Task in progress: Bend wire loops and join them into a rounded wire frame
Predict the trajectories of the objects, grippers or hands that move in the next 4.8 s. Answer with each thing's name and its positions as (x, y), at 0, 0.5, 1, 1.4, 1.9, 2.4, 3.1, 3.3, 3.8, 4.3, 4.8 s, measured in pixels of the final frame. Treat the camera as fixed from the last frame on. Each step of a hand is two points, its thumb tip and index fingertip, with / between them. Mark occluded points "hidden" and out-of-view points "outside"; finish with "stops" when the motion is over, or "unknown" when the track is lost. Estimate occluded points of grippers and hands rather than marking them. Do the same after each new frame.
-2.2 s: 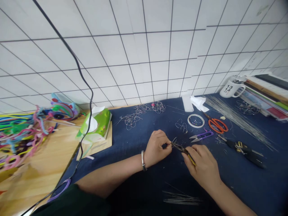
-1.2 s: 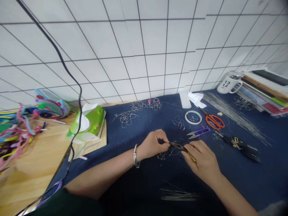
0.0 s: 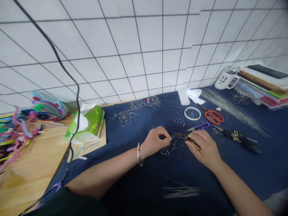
rounded silver wire frame with loops: (170, 147) (171, 146) (170, 142) (178, 141) (183, 140) (181, 138) (182, 139) (183, 137) (181, 138) (182, 139) (181, 142)
yellow-handled needle-nose pliers: (190, 140) (189, 142) (203, 136) (211, 146) stops
left hand: (170, 139)/(169, 141) (170, 137)/(169, 140) (171, 134)/(169, 137) (179, 133)/(176, 136) (183, 134)/(181, 134) (182, 131)/(180, 133) (182, 131)/(180, 132) (182, 132)/(182, 127) (182, 133)/(181, 131) (182, 134)/(179, 133) (182, 132)/(179, 132)
right hand: (189, 143)/(188, 137) (189, 145)/(188, 138) (197, 139)/(199, 132) (183, 129)/(181, 131) (189, 128)/(188, 131) (187, 128)/(187, 131) (188, 126)/(188, 129) (189, 126)/(189, 129) (187, 128)/(187, 131) (185, 129)/(183, 132) (184, 129)/(183, 132)

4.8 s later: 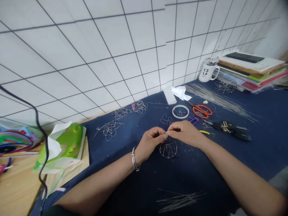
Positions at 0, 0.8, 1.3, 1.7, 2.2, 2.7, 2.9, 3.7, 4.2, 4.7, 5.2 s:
rounded silver wire frame with loops: (168, 148) (166, 145) (163, 144) (162, 144) (161, 143) (158, 142) (158, 141) (160, 142) (161, 142) stops
yellow-handled needle-nose pliers: (201, 132) (201, 132) (190, 133) (191, 138) (193, 141) (178, 139) (177, 139) (176, 140) (177, 141) stops
left hand: (167, 136)/(165, 136) (165, 135)/(166, 134) (161, 131)/(163, 132) (160, 132)/(162, 132) (158, 131)/(161, 132) (159, 130)/(161, 131) (158, 129)/(161, 130) (160, 129)/(161, 130) (161, 131)/(162, 133) stops
right hand: (169, 132)/(170, 135) (169, 130)/(171, 136) (187, 135)/(189, 128) (195, 145)/(195, 134) (194, 145)/(194, 138) (180, 145)/(180, 136) (178, 144)/(178, 136) (176, 145)/(178, 137) (178, 145)/(179, 137) (179, 146)/(180, 139) (180, 146)/(181, 141)

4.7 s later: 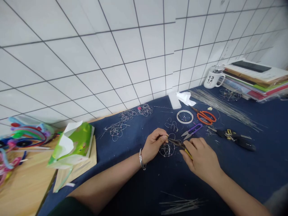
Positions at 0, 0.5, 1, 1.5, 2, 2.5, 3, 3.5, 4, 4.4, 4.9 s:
yellow-handled needle-nose pliers: (184, 148) (184, 148) (186, 147) (186, 149) (185, 150) (186, 150) (186, 149) (187, 150) stops
left hand: (166, 137)/(168, 138) (167, 138)/(168, 139) (166, 136)/(167, 136) (167, 137)/(169, 137) (167, 137)/(168, 139) (168, 138)/(169, 140) (167, 136)/(168, 137) (169, 137)/(168, 138) (169, 140)/(173, 139) (166, 142)/(172, 144) (167, 140)/(170, 142)
right hand: (184, 151)/(185, 145) (184, 152)/(185, 146) (186, 152)/(187, 144) (186, 153)/(186, 144) (185, 153)/(185, 146) (185, 154)/(186, 149) (186, 152)/(187, 147) stops

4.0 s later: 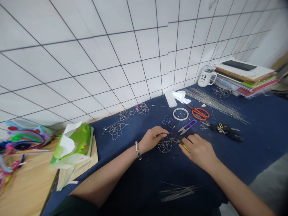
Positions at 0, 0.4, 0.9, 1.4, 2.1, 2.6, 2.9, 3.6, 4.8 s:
left hand: (166, 135)/(170, 134) (164, 136)/(169, 138) (164, 135)/(167, 136) (164, 136)/(168, 137) (166, 137)/(168, 136) (168, 143)/(170, 138) (169, 142)/(170, 142) (168, 140)/(168, 140) (167, 142)/(168, 143)

